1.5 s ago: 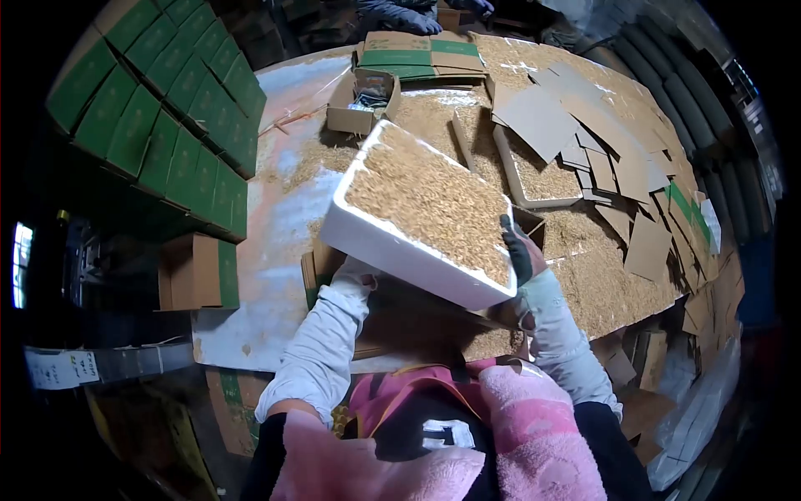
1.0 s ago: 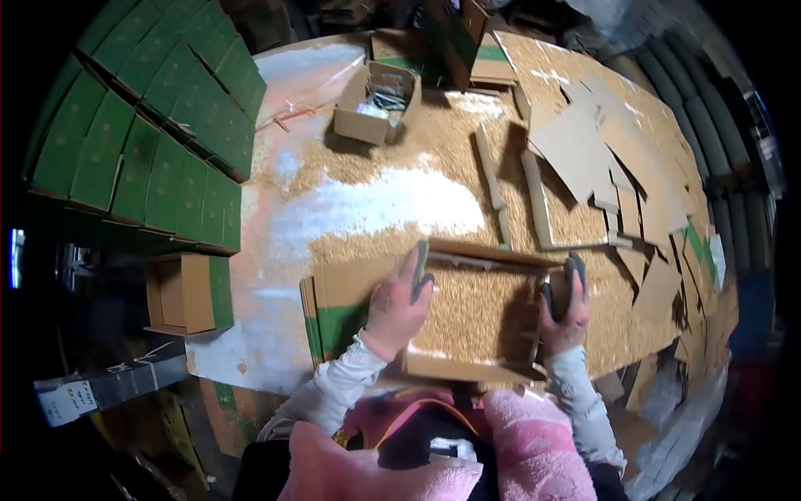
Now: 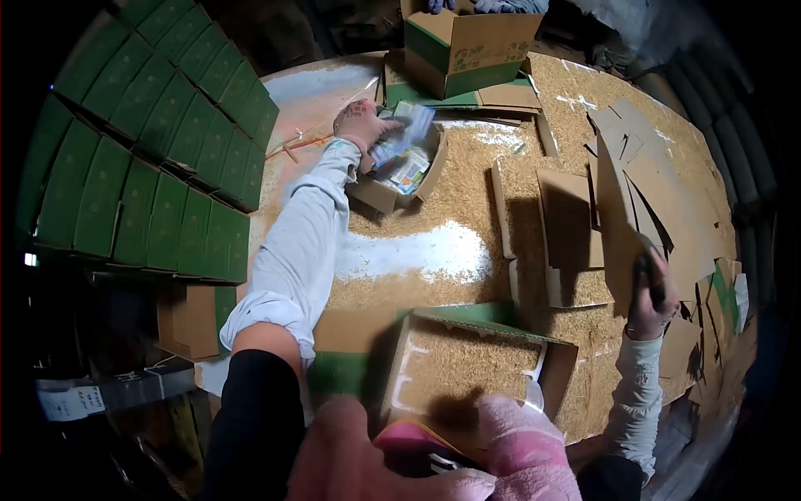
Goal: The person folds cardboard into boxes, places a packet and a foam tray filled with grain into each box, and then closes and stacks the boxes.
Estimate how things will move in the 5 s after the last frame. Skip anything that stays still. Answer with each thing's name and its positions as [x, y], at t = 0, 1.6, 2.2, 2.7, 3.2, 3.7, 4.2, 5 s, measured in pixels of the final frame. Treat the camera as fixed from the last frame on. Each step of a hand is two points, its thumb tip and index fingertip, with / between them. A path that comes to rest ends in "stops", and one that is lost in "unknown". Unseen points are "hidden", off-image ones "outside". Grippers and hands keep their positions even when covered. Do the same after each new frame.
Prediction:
green and brown cardboard box: [476, 376] [476, 376] [470, 368] [244, 385] [174, 316] stops
flat cardboard sheet: [622, 225] [473, 453] [468, 394] [219, 431] [139, 339] hidden hidden hidden
green and brown cardboard box: [363, 348] [363, 348] [363, 348] [363, 348] [363, 348] [410, 371] [404, 378] [455, 314]
left hand: [400, 125]/[371, 118] [376, 382]/[389, 364] [388, 364]/[389, 341] [177, 336]/[161, 319] [162, 386]/[152, 381] [315, 396]/[305, 376] [327, 395]/[336, 374] [465, 335]/[491, 309]
right hand: [635, 280]/[650, 252] [563, 383]/[584, 366] [540, 379]/[545, 357] [303, 424]/[296, 394] [197, 325]/[211, 294] [403, 383]/[419, 350] [452, 407]/[453, 389] [498, 415]/[566, 354]

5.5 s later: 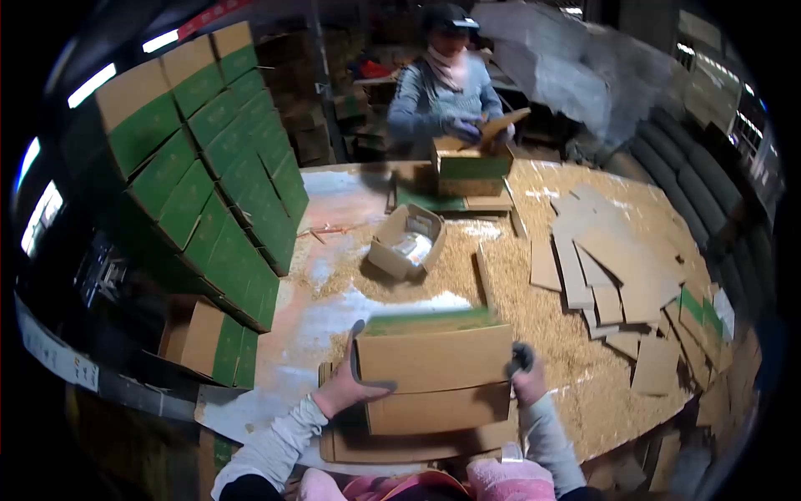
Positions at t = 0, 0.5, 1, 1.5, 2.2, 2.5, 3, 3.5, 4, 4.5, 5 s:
green and brown cardboard box: [434, 373] [427, 395] [423, 396] [431, 393] [406, 379] [470, 405] [465, 396] [465, 396] [465, 396] [465, 396] [434, 396]
white foam tray of grain: [595, 420] [595, 420] [554, 433] [513, 365] [475, 396] [458, 401] [454, 405] [454, 405] [454, 405] hidden hidden
flat cardboard sheet: hidden hidden hidden hidden hidden hidden [587, 253] [565, 243] [567, 286] [457, 400] [435, 393]
small printed packet: hidden hidden hidden hidden hidden hidden hidden [404, 237] [471, 394] hidden hidden
left hand: [390, 394]/[364, 329] [371, 377]/[366, 352] [375, 376]/[369, 357] [424, 351]/[414, 332] [402, 349]/[400, 332] [407, 366]/[401, 340] [399, 229]/[395, 225] [399, 231]/[395, 228] [454, 391]/[450, 370] [369, 341]/[362, 343] [387, 396]/[375, 378]
right hand: [501, 363]/[505, 347] [540, 399]/[562, 382] [568, 458]/[580, 465] [587, 401]/[582, 383] [529, 411]/[544, 387] [496, 396]/[527, 372] [563, 282]/[576, 278] [592, 262]/[592, 256] [625, 322]/[625, 309] [486, 429]/[479, 413] [488, 405]/[504, 386]

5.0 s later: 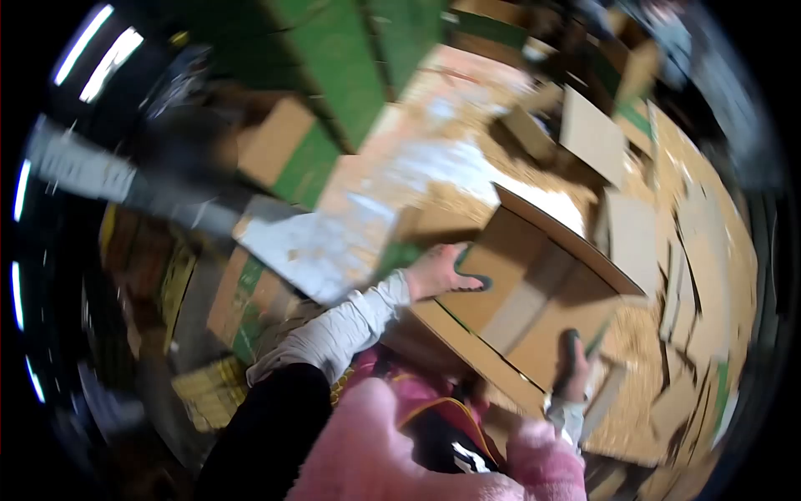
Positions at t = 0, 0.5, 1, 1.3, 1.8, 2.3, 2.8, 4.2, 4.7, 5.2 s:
green and brown cardboard box: [526, 301] [238, 122] [244, 125] stops
flat cardboard sheet: [528, 298] [227, 107] hidden hidden hidden hidden hidden hidden hidden hidden
green and brown cardboard box: [419, 244] [419, 244] [460, 287] [603, 305] [587, 339] [548, 293] [542, 305] [535, 294] [542, 297] [527, 278]
white foam tray of grain: [622, 327] [622, 327] [622, 327] [622, 327] [622, 327] [622, 327] [622, 327] [597, 308] [620, 255] [564, 319]
left hand: [480, 276]/[473, 248] [216, 179]/[217, 175] [393, 279]/[374, 274] [404, 247]/[408, 214] [474, 275]/[472, 263] [539, 290]/[566, 305] [524, 229]/[494, 164] [490, 224]/[494, 207] [508, 223]/[503, 203] [552, 239]/[556, 225]
right hand: [569, 342]/[586, 328] [273, 118]/[302, 120] [471, 285]/[510, 267] [527, 354]/[554, 312] [561, 346]/[562, 318] [550, 346]/[540, 330] [574, 329]/[619, 307] [609, 332]/[608, 358] [665, 327]/[661, 314] [628, 360]/[638, 346]

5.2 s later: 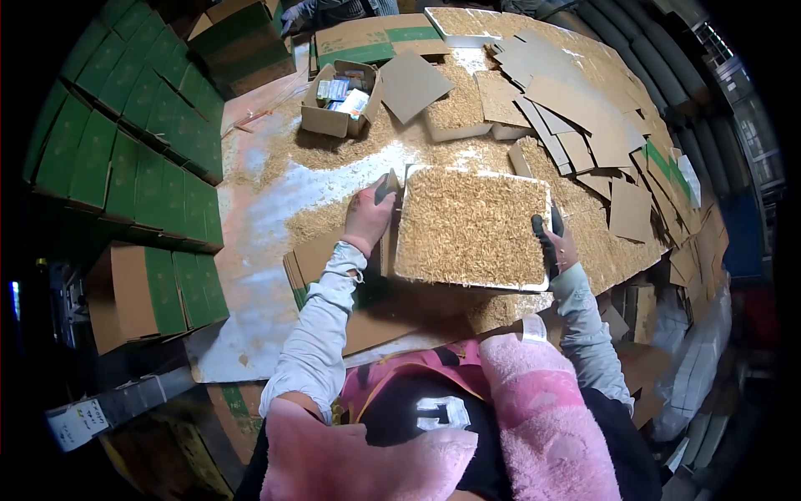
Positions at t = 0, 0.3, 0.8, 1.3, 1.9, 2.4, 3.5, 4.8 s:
green and brown cardboard box: [394, 238] [456, 232] [453, 192] [487, 258] [485, 237] [485, 237] [376, 214] [134, 297]
white foam tray of grain: [473, 229] [462, 256] [450, 274] [450, 274] [450, 274] [450, 274] hidden hidden
flat cardboard sheet: [413, 85] [413, 85] [423, 60] [444, 167] [491, 200] [378, 122] [396, 229] hidden
flat cardboard sheet: hidden hidden hidden hidden [504, 198] [581, 133] hidden hidden
green and brown cardboard box: [350, 294] [350, 294] [350, 294] [350, 294] [350, 294] [350, 294] [350, 294] [487, 213]
left hand: [392, 193]/[389, 179] [406, 206]/[397, 186] [464, 197]/[470, 168] [417, 169]/[416, 163] [505, 213]/[494, 190] [363, 140]/[366, 128] [265, 299]/[235, 262] [389, 237]/[380, 218]
right hand: [538, 222]/[538, 204] [512, 210]/[517, 187] [460, 68]/[464, 68] [524, 210]/[548, 180] [470, 290]/[516, 212] [620, 164]/[609, 162] [446, 242]/[458, 198] [537, 276]/[529, 214]

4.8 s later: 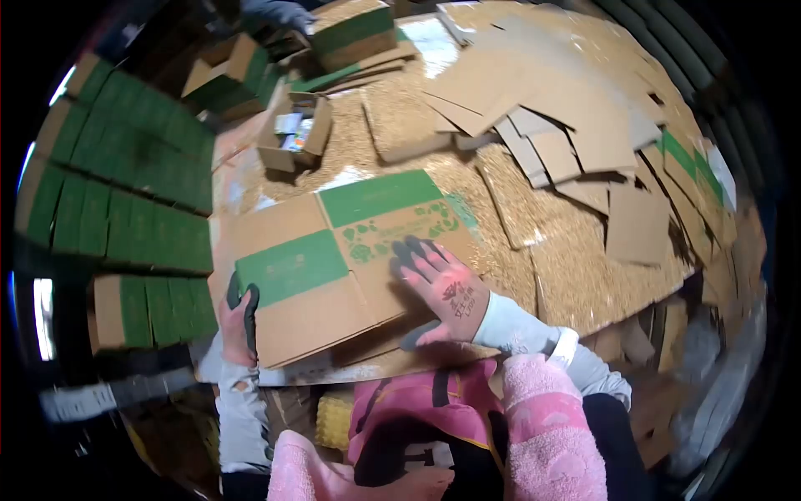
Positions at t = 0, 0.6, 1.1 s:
green and brown cardboard box: [350, 266] [330, 274] [308, 214]
left hand: [259, 290]/[262, 270] [266, 310]/[273, 305] [249, 209]/[249, 204]
right hand: [413, 339]/[404, 264] [377, 281]/[371, 275] [436, 252]/[426, 244]

